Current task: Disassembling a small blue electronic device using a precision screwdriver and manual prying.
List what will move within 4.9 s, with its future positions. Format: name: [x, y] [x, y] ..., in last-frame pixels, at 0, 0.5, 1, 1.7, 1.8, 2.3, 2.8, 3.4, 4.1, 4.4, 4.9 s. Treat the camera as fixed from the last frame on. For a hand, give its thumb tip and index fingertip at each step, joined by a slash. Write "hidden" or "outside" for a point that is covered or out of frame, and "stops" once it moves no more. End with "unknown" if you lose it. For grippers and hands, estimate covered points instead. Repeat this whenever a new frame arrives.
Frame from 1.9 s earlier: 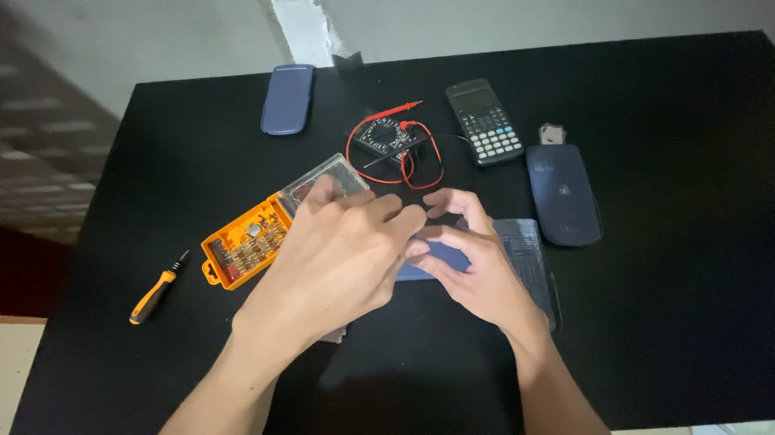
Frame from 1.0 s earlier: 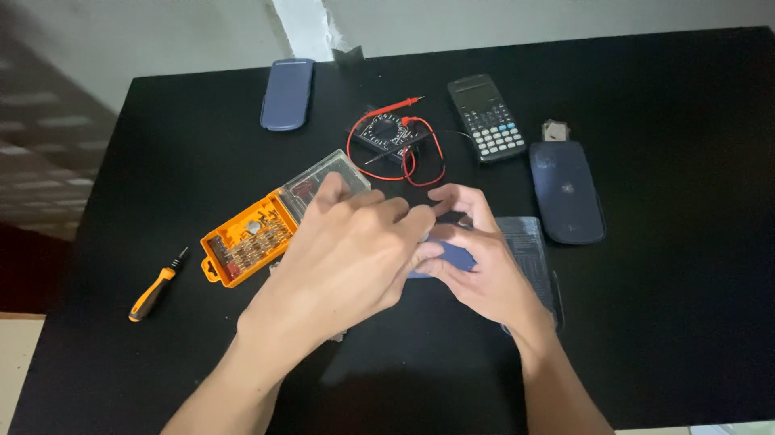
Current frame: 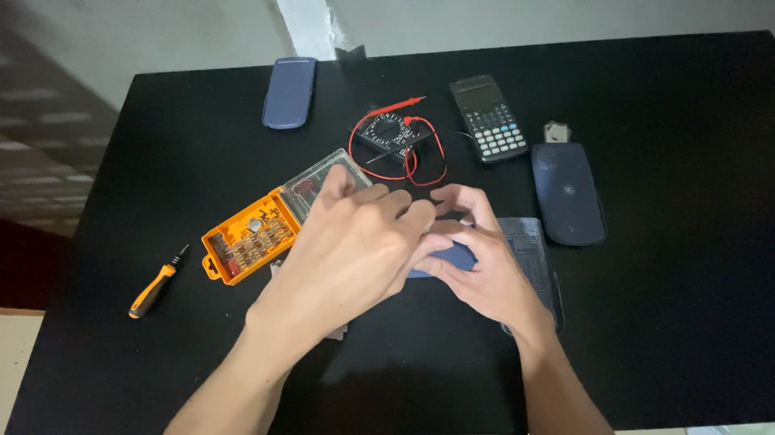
blue-handled precision screwdriver: hidden hidden [427, 232] [426, 231] [427, 233] [422, 234] [417, 234] [406, 216] [370, 221] [339, 196] [345, 198]
left hand: [435, 233]/[408, 229] [391, 242]/[414, 232] [443, 246]/[403, 227] [446, 241]/[406, 233] [451, 244]/[407, 227] [406, 247]/[412, 235] [460, 267]/[388, 239] [421, 224]/[397, 215] [359, 199]/[353, 203] [299, 158]/[313, 165] [302, 160]/[323, 179]
right hand: [418, 261]/[417, 239] [420, 259]/[414, 241] [423, 258]/[420, 244] [420, 261]/[421, 241] [423, 258]/[424, 244] [421, 256]/[414, 251] [418, 260]/[415, 248] [436, 240]/[424, 220] [453, 229]/[436, 219] [451, 221]/[439, 211] [425, 235]/[429, 217]

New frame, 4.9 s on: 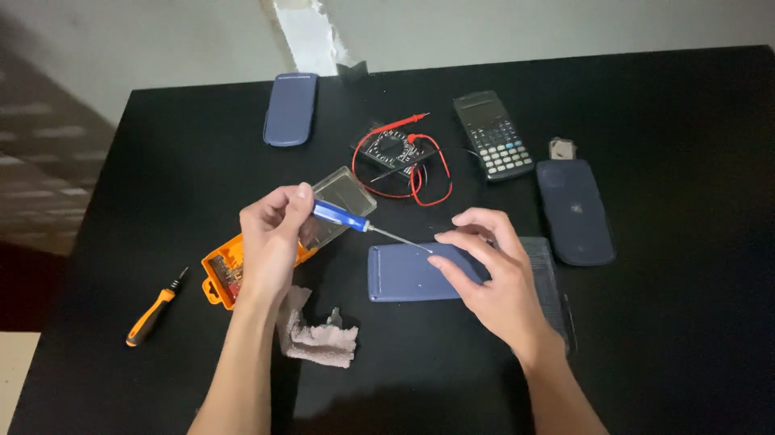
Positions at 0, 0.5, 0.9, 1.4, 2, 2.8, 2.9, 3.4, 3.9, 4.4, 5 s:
blue-handled precision screwdriver: [350, 220] [351, 221] [335, 215] [287, 206] [274, 204] [278, 211] [281, 213] [304, 217] [328, 232] [331, 231] [344, 232]
blue calculator-shaped device: [425, 272] [425, 272] [425, 272] [425, 272] [425, 272] [420, 289] [418, 299] [418, 305] [416, 314] stops
left hand: [307, 183]/[327, 201] [307, 185]/[329, 200] [284, 180]/[311, 196] [226, 175]/[259, 190] [206, 175]/[241, 191] [213, 178]/[248, 196] [220, 178]/[252, 198] [244, 183]/[271, 194] [303, 206]/[308, 203] [308, 204]/[312, 200] [338, 211]/[332, 208]
right hand: [433, 258]/[437, 241] [428, 262]/[436, 252] [438, 249]/[442, 247] [425, 228]/[425, 226] [491, 251]/[495, 232] [471, 284]/[454, 244] [471, 281]/[439, 246] [425, 301]/[424, 260] [423, 305]/[413, 261] stops

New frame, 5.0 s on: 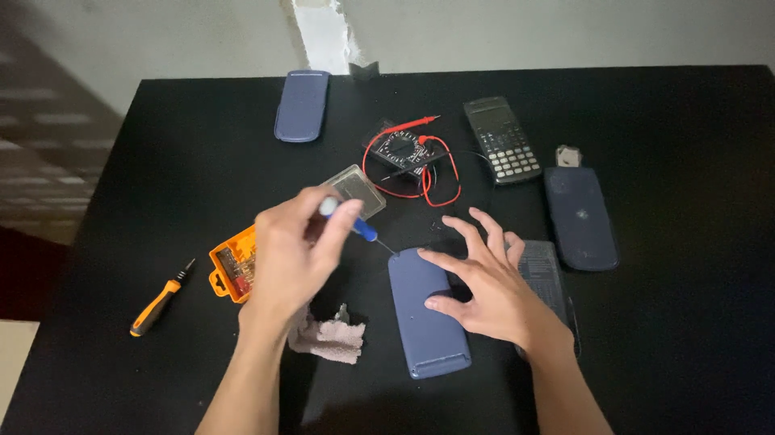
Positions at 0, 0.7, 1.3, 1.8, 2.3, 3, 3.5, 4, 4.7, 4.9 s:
blue-handled precision screwdriver: [362, 228] [401, 211] [406, 228] [404, 225] [411, 213] [408, 220] [399, 212] [406, 224] [404, 218] [410, 223]
left hand: [358, 207]/[351, 204] [419, 230]/[409, 183] [366, 218]/[408, 212] [404, 218]/[395, 207] [430, 215]/[384, 226] [390, 217]/[395, 227] [405, 215]/[380, 216] [390, 222]/[394, 224] [431, 241]/[398, 201] [385, 223]/[397, 225]
right hand: [431, 305]/[425, 261] [395, 235]/[401, 224] [426, 308]/[424, 253] [425, 306]/[424, 254] [424, 307]/[426, 257] [398, 243]/[400, 227] [405, 242]/[406, 221] [395, 245]/[397, 228] [401, 243]/[403, 231] [399, 246]/[404, 229]

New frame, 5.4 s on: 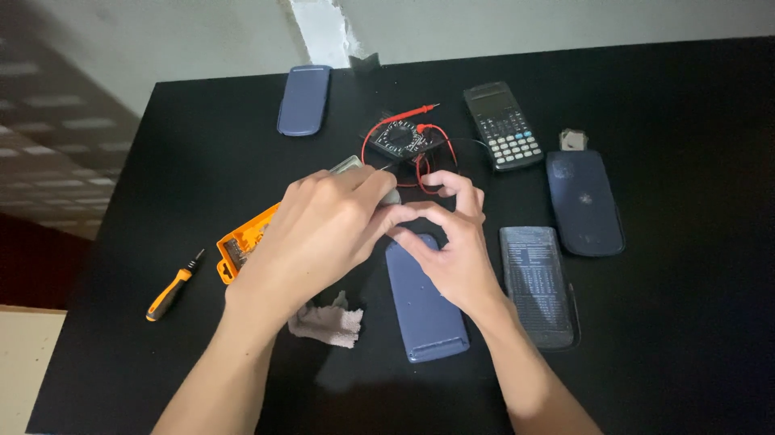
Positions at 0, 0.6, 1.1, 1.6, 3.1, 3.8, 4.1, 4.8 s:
blue-handled precision screwdriver: [391, 198] [387, 195] [391, 217] [391, 200] [392, 200] [394, 205] [390, 203] [387, 204]
left hand: [390, 205]/[373, 206] [412, 198]/[366, 206] [379, 207]/[397, 187] [409, 208]/[387, 185] [413, 206]/[396, 198] [401, 207]/[409, 209] [413, 214]/[397, 199] [403, 207]/[402, 199]

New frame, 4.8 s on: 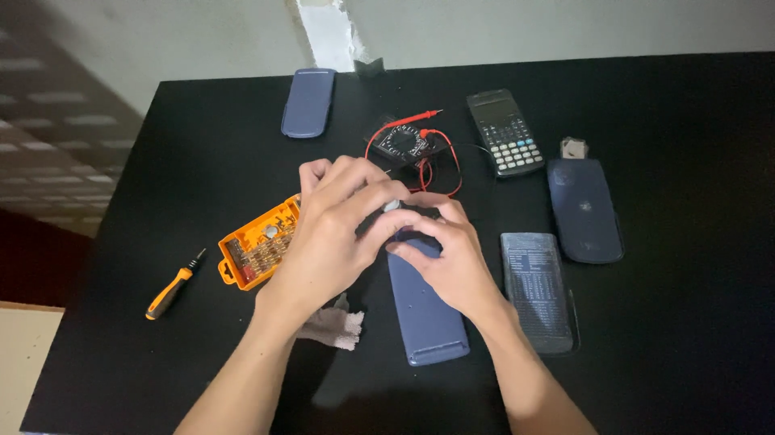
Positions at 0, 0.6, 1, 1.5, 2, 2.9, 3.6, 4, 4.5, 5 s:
blue-handled precision screwdriver: [392, 207] [399, 217] [394, 208] [394, 220] [393, 228] [398, 215] [396, 208] [392, 214] stops
left hand: [410, 209]/[408, 202] [397, 209]/[407, 201] [412, 219]/[386, 200] [403, 213]/[396, 200] [381, 217]/[417, 204] [378, 210]/[400, 199] [400, 212]/[407, 167] [405, 207]/[388, 195] [395, 213]/[409, 182] [403, 197]/[391, 196]
right hand: [393, 248]/[392, 219] [397, 243]/[398, 236] [396, 245]/[396, 236] [396, 246]/[395, 240] stops

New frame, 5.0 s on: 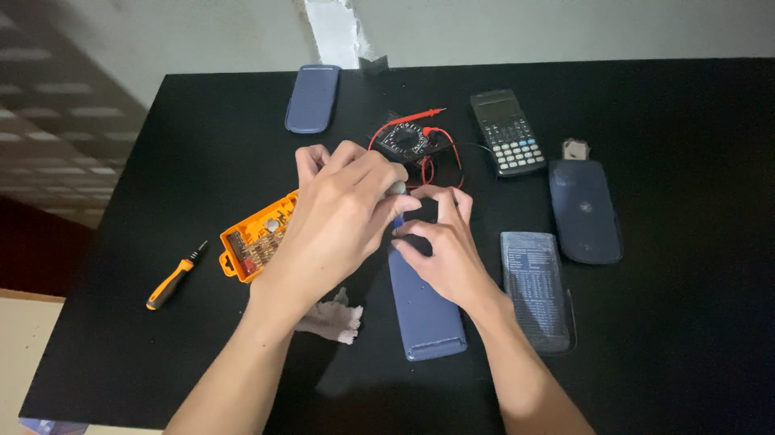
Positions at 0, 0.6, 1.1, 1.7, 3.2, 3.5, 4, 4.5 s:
left hand: [407, 193]/[395, 192] [390, 198]/[409, 191] [388, 190]/[406, 154] [408, 204]/[379, 198] [390, 199]/[403, 195] [404, 195]/[376, 203] [397, 199]/[406, 200] [415, 214]/[412, 176]
right hand: [396, 242]/[398, 241] [394, 240]/[399, 238] [393, 235]/[394, 238] [392, 237]/[396, 237] [394, 236]/[402, 232] [393, 236]/[399, 230] [391, 234]/[398, 235] [396, 235]/[394, 223]

